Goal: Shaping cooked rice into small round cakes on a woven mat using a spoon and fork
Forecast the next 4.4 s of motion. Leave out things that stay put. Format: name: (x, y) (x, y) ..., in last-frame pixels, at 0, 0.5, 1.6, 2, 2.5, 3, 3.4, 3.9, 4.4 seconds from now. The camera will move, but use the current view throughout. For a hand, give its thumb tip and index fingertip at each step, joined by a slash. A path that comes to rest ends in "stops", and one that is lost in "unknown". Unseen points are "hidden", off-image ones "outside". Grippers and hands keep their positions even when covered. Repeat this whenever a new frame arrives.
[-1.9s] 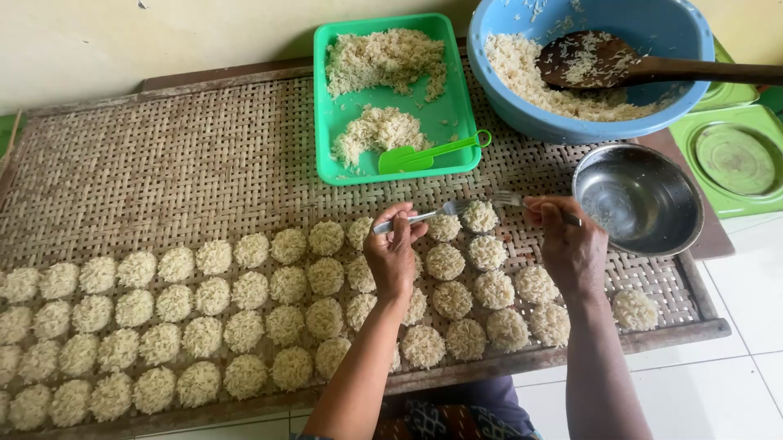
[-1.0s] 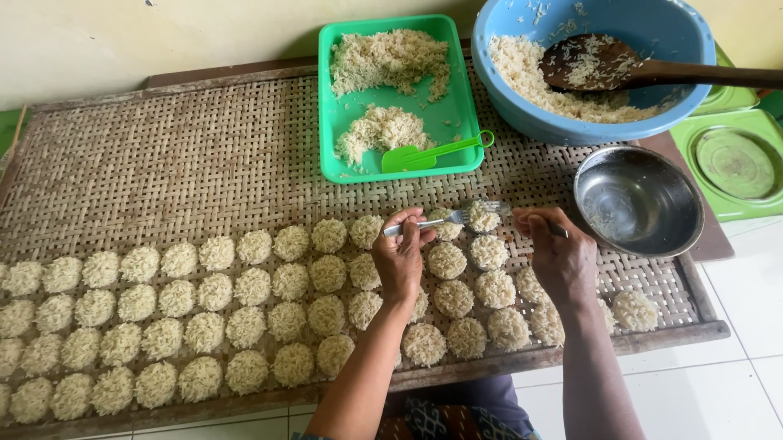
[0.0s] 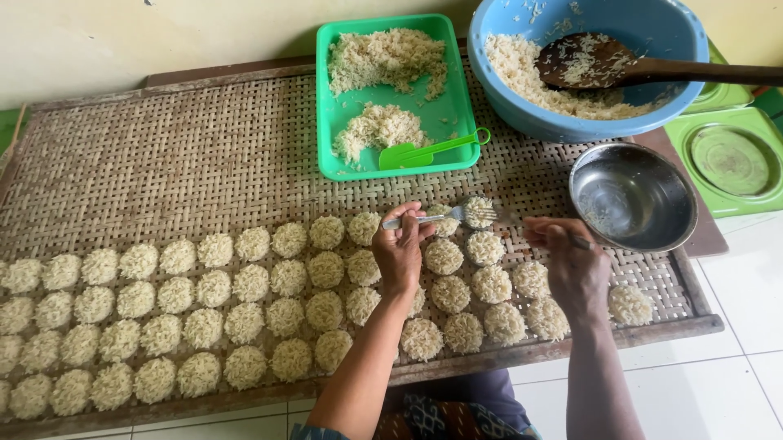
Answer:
metal fork with shiny flat handle: (431, 219) (411, 215) (426, 218) (426, 217) (423, 217) (417, 218) (419, 219) (487, 230) (569, 205)
metal fork with darker curved handle: (529, 225) (502, 219) (531, 207) (525, 208) (528, 205) (511, 206) (531, 215) (504, 223) (572, 203)
left hand: (411, 212)/(417, 205) (392, 210)/(399, 202) (409, 212)/(417, 205) (408, 212)/(416, 204) (407, 212)/(414, 204) (397, 212)/(405, 204) (403, 213)/(411, 206) (498, 227)/(506, 199) (570, 194)/(574, 188)
right hand: (553, 224)/(537, 228) (510, 212)/(504, 219) (542, 203)/(532, 210) (533, 203)/(521, 209) (537, 198)/(524, 204) (521, 202)/(510, 207) (543, 212)/(530, 219) (523, 225)/(513, 222) (662, 217)/(660, 192)

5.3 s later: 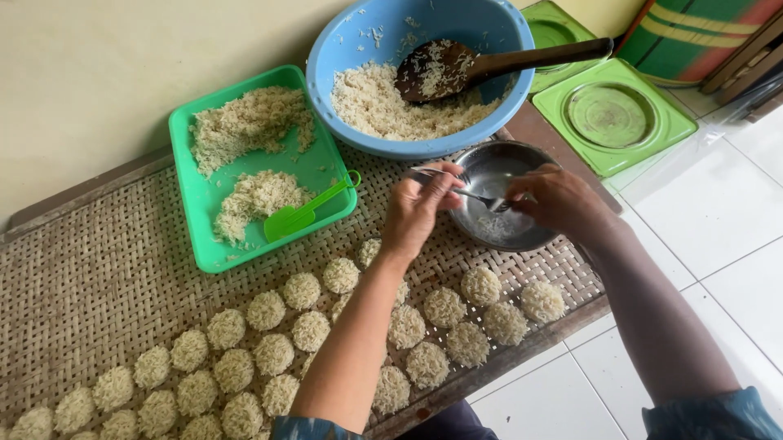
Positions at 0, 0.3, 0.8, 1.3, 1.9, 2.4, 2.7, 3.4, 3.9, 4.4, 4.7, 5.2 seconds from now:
metal fork with shiny flat handle: (465, 194) (482, 206) (452, 188) (435, 171) (431, 203) (448, 218) (452, 221) (484, 211) (304, 319) (253, 366) (261, 358) (275, 354)
metal fork with darker curved handle: (438, 175) (462, 178) (420, 159) (407, 144) (396, 167) (414, 190) (414, 192) (455, 183) (254, 327) (211, 377) (222, 368) (233, 363)
stainless steel bowl: (504, 196) (504, 196) (504, 196) (504, 196) (504, 196) (513, 196) (524, 198) (520, 209) stops
small metal ring mold: hidden hidden hidden hidden hidden hidden hidden (548, 225) (463, 282) hidden hidden hidden
left hand: (451, 173)/(459, 170) (476, 182)/(483, 183) (428, 158)/(436, 157) (419, 145)/(426, 144) (412, 180)/(420, 175) (426, 198)/(435, 192) (427, 201)/(436, 196) (467, 192)/(479, 184) (261, 332)/(281, 305) (221, 370)/(234, 350) (229, 363)/(243, 344) (239, 359)/(252, 339)
right hand: (514, 206)/(505, 198) (491, 200)/(488, 188) (513, 206)/(493, 198) (473, 149)/(477, 143) (522, 195)/(510, 187) (568, 200)/(559, 175) (576, 193)/(568, 173) (538, 225)/(526, 213) (438, 279)/(433, 278) (361, 329)/(384, 285) (367, 327)/(388, 273) (363, 328)/(393, 276)

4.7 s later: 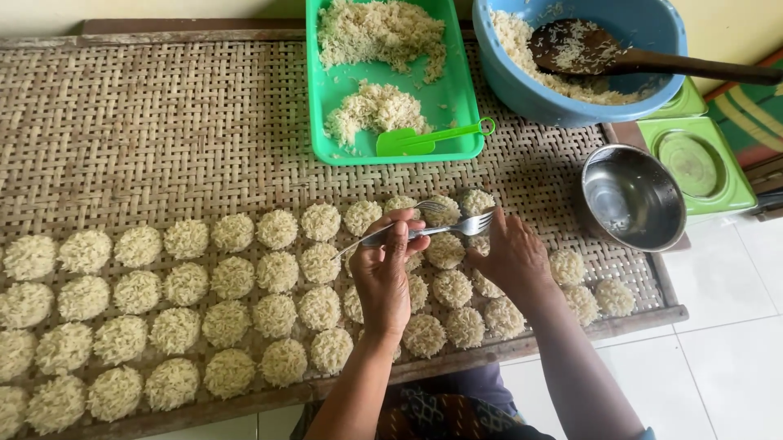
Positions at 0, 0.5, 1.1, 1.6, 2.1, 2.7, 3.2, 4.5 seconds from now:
metal fork with shiny flat handle: (433, 230) (445, 231) (450, 229) (447, 225) (454, 227) (449, 209) (460, 197) (419, 128)
metal fork with darker curved handle: (387, 226) (398, 226) (404, 225) (401, 220) (408, 222) (400, 206) (429, 186) (371, 130)
small metal ring mold: (477, 205) (477, 205) (477, 205) (477, 205) (477, 205) (478, 203) (478, 200) (511, 188)
left hand: (402, 223)/(411, 211) (411, 223)/(419, 211) (419, 221)/(425, 210) (415, 218)/(422, 206) (423, 218)/(431, 207) (416, 202)/(423, 189) (435, 186)/(440, 175) (385, 119)/(389, 107)
right hand: (464, 252)/(497, 211) (462, 251)/(499, 215) (461, 254)/(492, 218) (512, 235)/(526, 195) (517, 245)/(527, 211) (473, 220)/(475, 178) (453, 217)/(480, 189) (510, 190)/(513, 170)

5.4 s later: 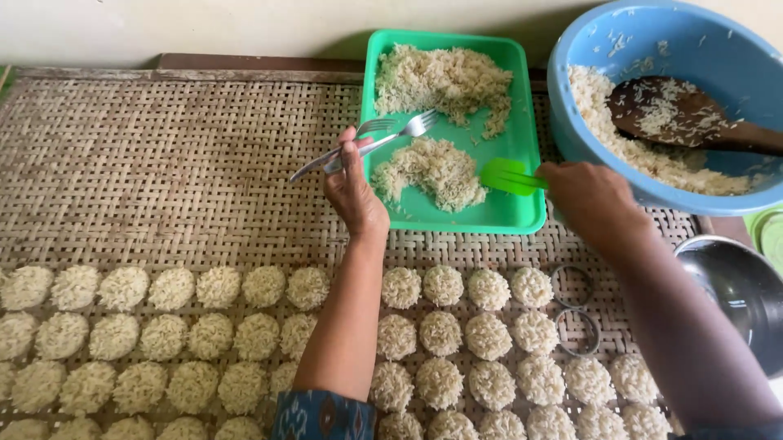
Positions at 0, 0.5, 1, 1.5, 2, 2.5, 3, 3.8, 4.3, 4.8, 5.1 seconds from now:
metal fork with shiny flat handle: (382, 142) (379, 149) (382, 152) (375, 147) (382, 151) (386, 153) (388, 153) (386, 154) (413, 164) (434, 241) (451, 312)
metal fork with darker curved handle: (339, 150) (337, 158) (339, 158) (337, 153) (345, 157) (348, 157) (348, 156) (352, 155) (371, 164) (370, 250) (385, 314)
green plastic spatula: (531, 182) (488, 175) (475, 181) (498, 191) (488, 186) (479, 181) (479, 180) (471, 171) stops
small clump of cooked rice: hidden hidden hidden hidden hidden hidden hidden (446, 208) (476, 196) (536, 242) (624, 316)
left hand: (351, 148)/(353, 135) (341, 150)/(341, 139) (348, 153)/(348, 140) (344, 149)/(345, 136) (351, 154)/(352, 141) (354, 154)/(355, 141) (355, 154)/(357, 141) (357, 153)/(359, 141) (386, 160)/(386, 146) (386, 247)/(390, 224) (398, 313)/(402, 288)
right hand: (565, 193)/(547, 180) (492, 182)/(478, 163) (472, 179)/(464, 164) (385, 185)/(393, 148) (442, 202)/(441, 167) (472, 178)/(471, 193) (476, 197)/(464, 191) (435, 204)/(439, 189) (463, 197)/(459, 161) (506, 214)/(503, 188) (603, 283)/(577, 250)

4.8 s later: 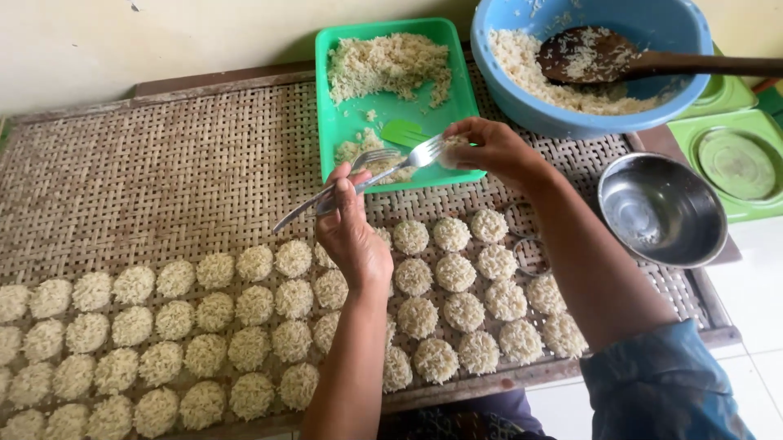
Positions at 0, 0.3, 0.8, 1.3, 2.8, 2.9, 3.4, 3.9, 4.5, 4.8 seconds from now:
metal fork with shiny flat handle: (382, 175) (403, 228) (418, 240) (418, 239) (360, 247) stops
metal fork with darker curved handle: (330, 189) (349, 238) (360, 250) (360, 250) (320, 265) stops
small clump of cooked rice: (454, 152) (520, 186) (531, 219) (532, 219) hidden hidden hidden (524, 221) stops
left hand: (342, 184)/(344, 167) (358, 233)/(360, 216) (371, 247)/(374, 231) (370, 248)/(373, 231) (338, 256)/(342, 245) (336, 256)/(339, 244) (336, 257)/(341, 247) stops
right hand: (450, 154)/(446, 133) (535, 191)/(514, 172) (545, 212)/(525, 202) (552, 222)/(534, 208) (378, 160)/(382, 160) (376, 179)/(384, 167) (420, 153)/(412, 152) (435, 148)/(430, 147) (442, 157)/(435, 148) (443, 149)/(452, 154)

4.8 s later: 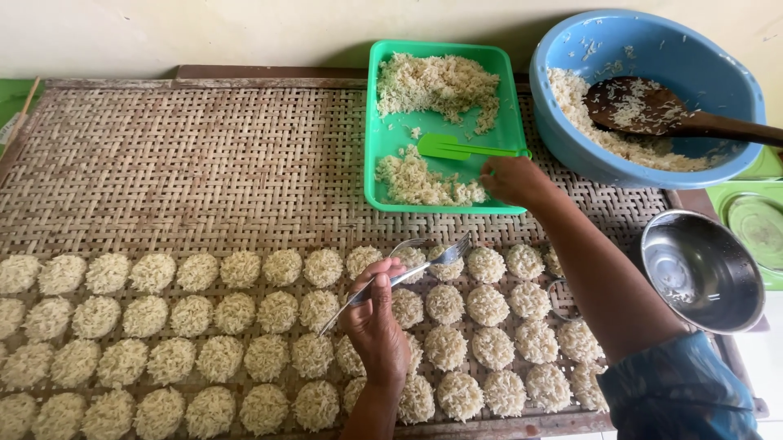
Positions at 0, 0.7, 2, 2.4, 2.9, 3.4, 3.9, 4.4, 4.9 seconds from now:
metal fork with shiny flat handle: (409, 274) (404, 275) (437, 303) (476, 332) (483, 366) (534, 349) (569, 292) (558, 267) (553, 281)
metal fork with darker curved handle: (366, 287) (360, 289) (386, 315) (422, 339) (427, 371) (494, 337) (540, 283) (530, 265) (530, 275)
small clump of cooked rice: (470, 192) (453, 191) (569, 244) (583, 300) (565, 297) (571, 297) (575, 300) (570, 297) (581, 298)
left hand: (385, 282)/(389, 269) (379, 283)/(383, 271) (407, 305)/(412, 290) (445, 330)/(451, 316) (451, 362)/(459, 345) (520, 340)/(525, 319) (561, 281)/(567, 271) (549, 262)/(554, 254) (544, 275)/(551, 264)
right hand: (482, 177)/(488, 183) (439, 198)/(447, 195) (583, 237)/(566, 223) (609, 312)/(579, 283) (582, 301)/(580, 279) (597, 298)/(585, 265) (590, 295)/(584, 283) (596, 301)/(591, 286) (609, 295)/(598, 285)

